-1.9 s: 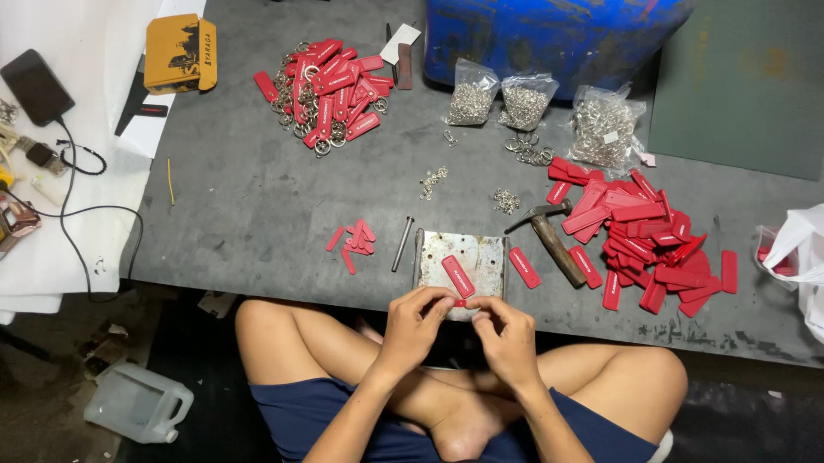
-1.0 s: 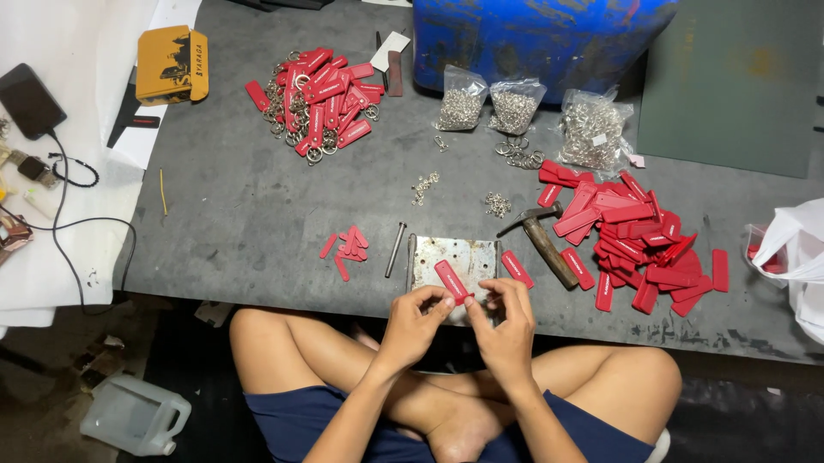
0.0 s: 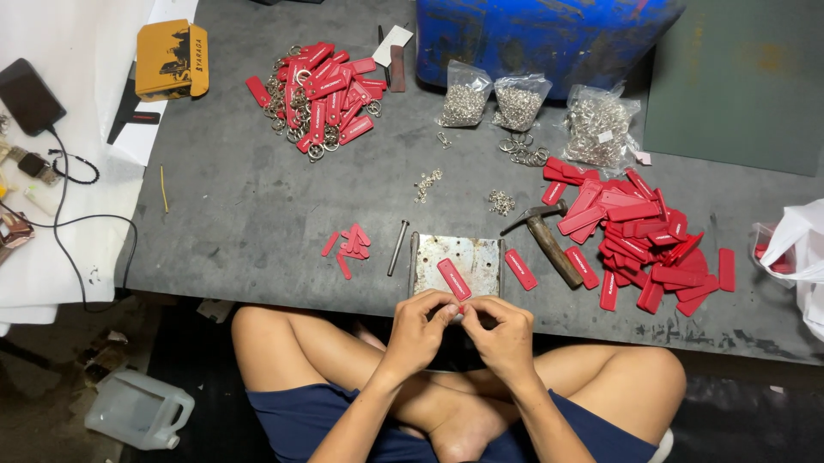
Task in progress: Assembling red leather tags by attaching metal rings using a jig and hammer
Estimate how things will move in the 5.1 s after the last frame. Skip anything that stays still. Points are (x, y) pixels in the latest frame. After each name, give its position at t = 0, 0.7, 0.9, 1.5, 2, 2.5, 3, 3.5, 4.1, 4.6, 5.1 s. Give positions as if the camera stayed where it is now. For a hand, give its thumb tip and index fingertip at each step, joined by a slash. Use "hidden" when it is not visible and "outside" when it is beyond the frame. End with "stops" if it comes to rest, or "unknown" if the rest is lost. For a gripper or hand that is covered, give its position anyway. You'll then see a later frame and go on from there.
small red leather strip: (461, 309) (460, 309) (459, 311) (458, 311) (459, 314) (458, 311) (486, 298) (472, 276) (477, 283) stops
left hand: (450, 312)/(458, 308) (453, 307)/(459, 313) (453, 310)/(459, 317) (452, 311)/(458, 314) (448, 318)/(452, 313) (439, 311)/(443, 310) (456, 279)/(434, 271) (457, 284)/(462, 280) (447, 282)/(456, 283) (451, 285)/(457, 284) (450, 287)/(450, 289)
right hand: (467, 312)/(465, 306) (465, 312)/(459, 314) (460, 318)/(457, 314) (464, 315)/(456, 316) (463, 322)/(464, 312) (469, 324)/(477, 324) (494, 310)/(488, 299) (475, 278)/(473, 279) (469, 285)/(464, 279) stops

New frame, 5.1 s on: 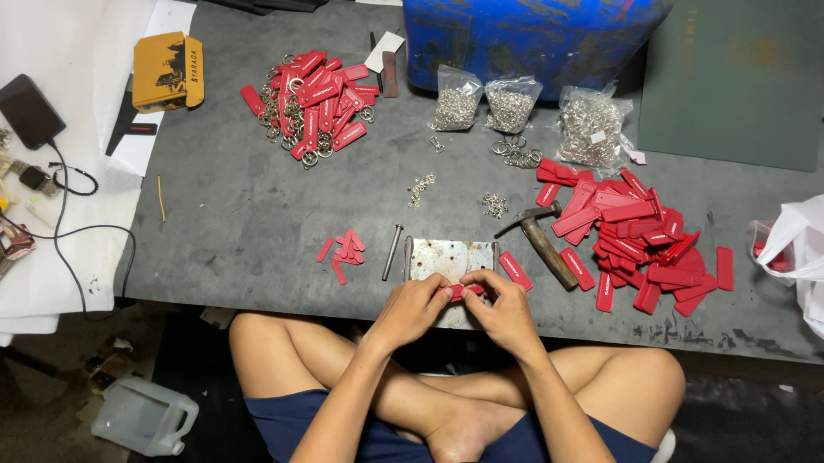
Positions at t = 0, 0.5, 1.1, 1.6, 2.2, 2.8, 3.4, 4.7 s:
red leather tag: (456, 293) (455, 294) (454, 292) (445, 280) (443, 259) (445, 264) (449, 264) (443, 274)
small red leather strip: (474, 289) (473, 290) (467, 289) (468, 269) (463, 247) (465, 252) (458, 261) (460, 261)
left hand: (445, 293)/(446, 295) (446, 293)/(444, 295) (446, 292)/(446, 293) (444, 282)/(447, 283) (442, 263)/(441, 259) (443, 267)/(441, 262) (448, 266)/(451, 267) (440, 276)/(444, 273)
right hand: (465, 294)/(460, 284) (468, 297)/(462, 290) (474, 291)/(468, 266) (498, 261)/(495, 255) (485, 211)/(486, 208) (464, 275)/(460, 266) (459, 272)/(464, 259) (499, 170)/(499, 157)

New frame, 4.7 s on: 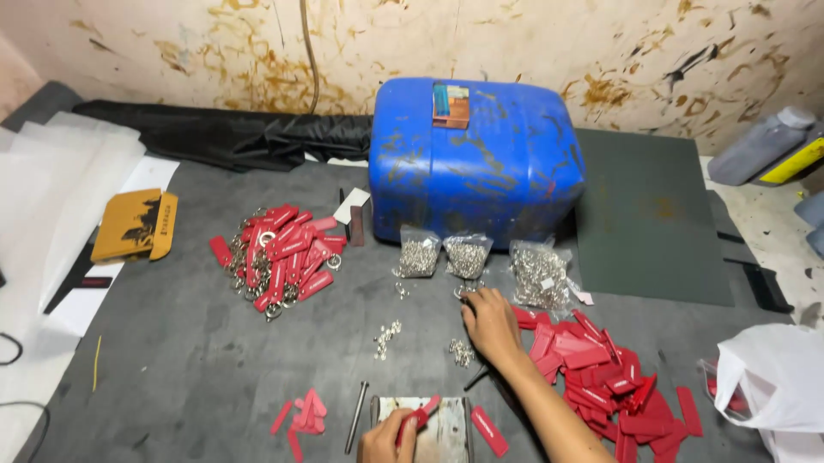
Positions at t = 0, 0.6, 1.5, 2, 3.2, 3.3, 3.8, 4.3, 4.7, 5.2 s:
red leather tag: (413, 421) (406, 415) (412, 415) (409, 409) outside outside outside outside outside outside
small red leather strip: (431, 404) (424, 395) (426, 396) (425, 391) (445, 457) (443, 454) (445, 462) (447, 458) hidden hidden
metal key ring: (462, 293) (439, 373) (446, 374) (449, 374) (461, 441) (463, 438) (454, 453) outside outside outside
small metal connector ring: (402, 291) (402, 291) (402, 278) (450, 361) hidden hidden hidden hidden hidden hidden
left hand: (410, 424)/(415, 419) (405, 416)/(410, 411) (408, 419)/(413, 415) (406, 414)/(410, 408) outside outside outside outside outside outside
right hand: (466, 308)/(465, 295) (448, 369)/(440, 367) (402, 292)/(409, 290) (456, 369)/(450, 356) (471, 444)/(464, 425) (474, 442)/(469, 425) (463, 449)/(454, 433) (450, 462)/(446, 435) outside outside

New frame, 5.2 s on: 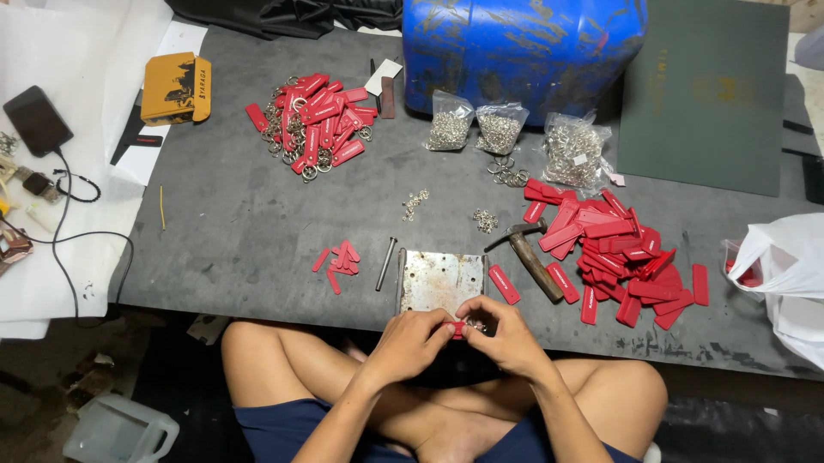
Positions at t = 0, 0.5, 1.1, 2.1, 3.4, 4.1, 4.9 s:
red leather tag: (456, 331) (446, 309) (444, 307) (449, 306) stops
metal key ring: (475, 325) (472, 307) (464, 302) hidden hidden hidden hidden
left hand: (446, 328)/(443, 334) (442, 310)/(437, 310) (441, 304)/(434, 304) (444, 305)/(434, 305) (447, 304)/(437, 302) stops
right hand: (464, 333)/(461, 320) (457, 314)/(455, 299) (457, 306)/(461, 303) (460, 305)/(461, 303) (451, 287)/(453, 288) (456, 299)/(460, 296) (463, 301)/(467, 296)

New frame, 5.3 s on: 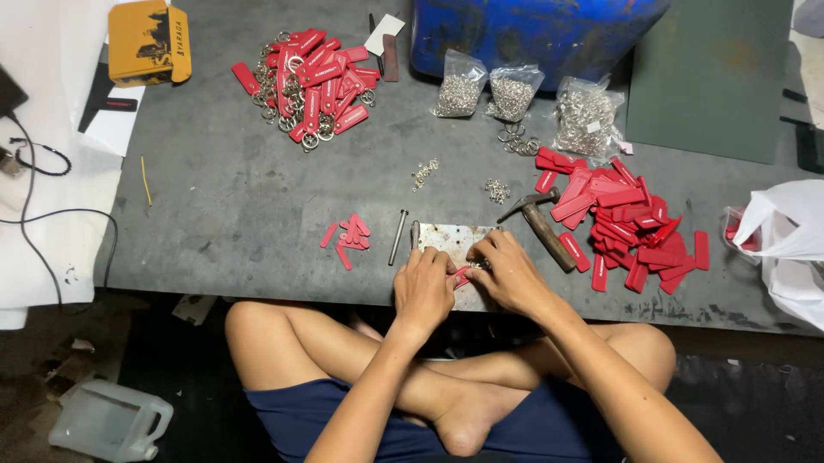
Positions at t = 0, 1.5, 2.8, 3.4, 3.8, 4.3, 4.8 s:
wooden-handled hammer: (545, 230) (545, 230) (545, 230) (545, 230) (541, 234) (560, 238) (625, 330)
metal punch rod: (398, 237) (398, 237) (434, 250) (473, 274) stops
metal key ring: (478, 266) hidden (484, 286) (480, 285) stops
left hand: (457, 280)/(449, 275) (462, 280)/(463, 273) (443, 256)/(444, 254) (462, 275)/(474, 275) (461, 271)/(474, 276) (463, 270)/(472, 273) (457, 280)/(470, 267)
right hand: (470, 273)/(474, 258) (476, 280)/(471, 274) (464, 286)/(465, 274) (467, 285)/(468, 275) (529, 255)/(546, 231) (546, 257)/(562, 251) (589, 342)/(626, 304)

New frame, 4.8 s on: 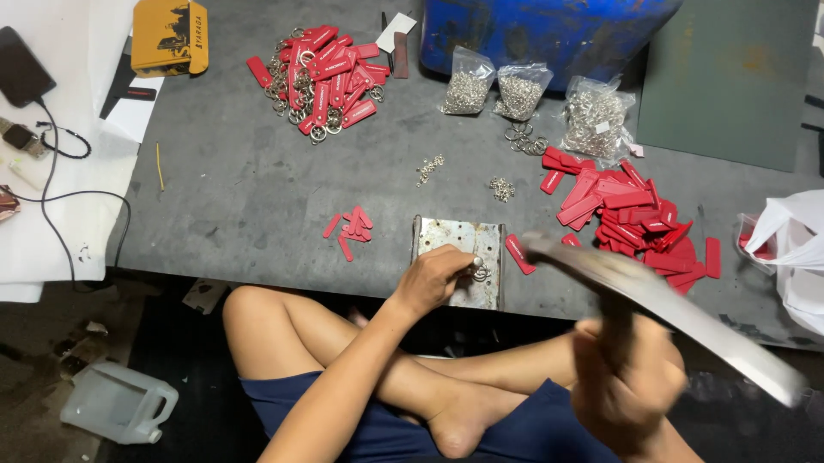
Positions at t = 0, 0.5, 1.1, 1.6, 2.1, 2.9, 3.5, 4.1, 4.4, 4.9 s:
red leather tag: hidden hidden (449, 276) (471, 283) (478, 297) (467, 293) (461, 291) (456, 287) (459, 291) (463, 286)
wooden-handled hammer: (618, 315) (567, 245) (553, 235) stops
metal punch rod: (475, 261) (472, 260) (404, 218) (402, 232) stops
metal key ring: (480, 273) (480, 273) (479, 276) (485, 276) (490, 292) (488, 285) (483, 281) (477, 277) (480, 283) (478, 276)
left hand: (461, 275)/(473, 262) (469, 267)/(476, 266) (445, 249)/(443, 232) (475, 287)/(482, 284) (471, 300)/(481, 302) (477, 296)/(482, 291) (473, 294)/(479, 292) (465, 288)/(473, 290) (469, 293)/(472, 299) (467, 284)/(473, 297)
right hand: (583, 328)/(620, 290) (550, 263)/(566, 262) (469, 286)/(475, 262) (490, 273)/(483, 274) (490, 286)/(481, 287) (495, 282)/(485, 280) (488, 279)/(481, 279) (489, 267)/(477, 280) (487, 272)/(482, 287) (498, 266)/(482, 281)

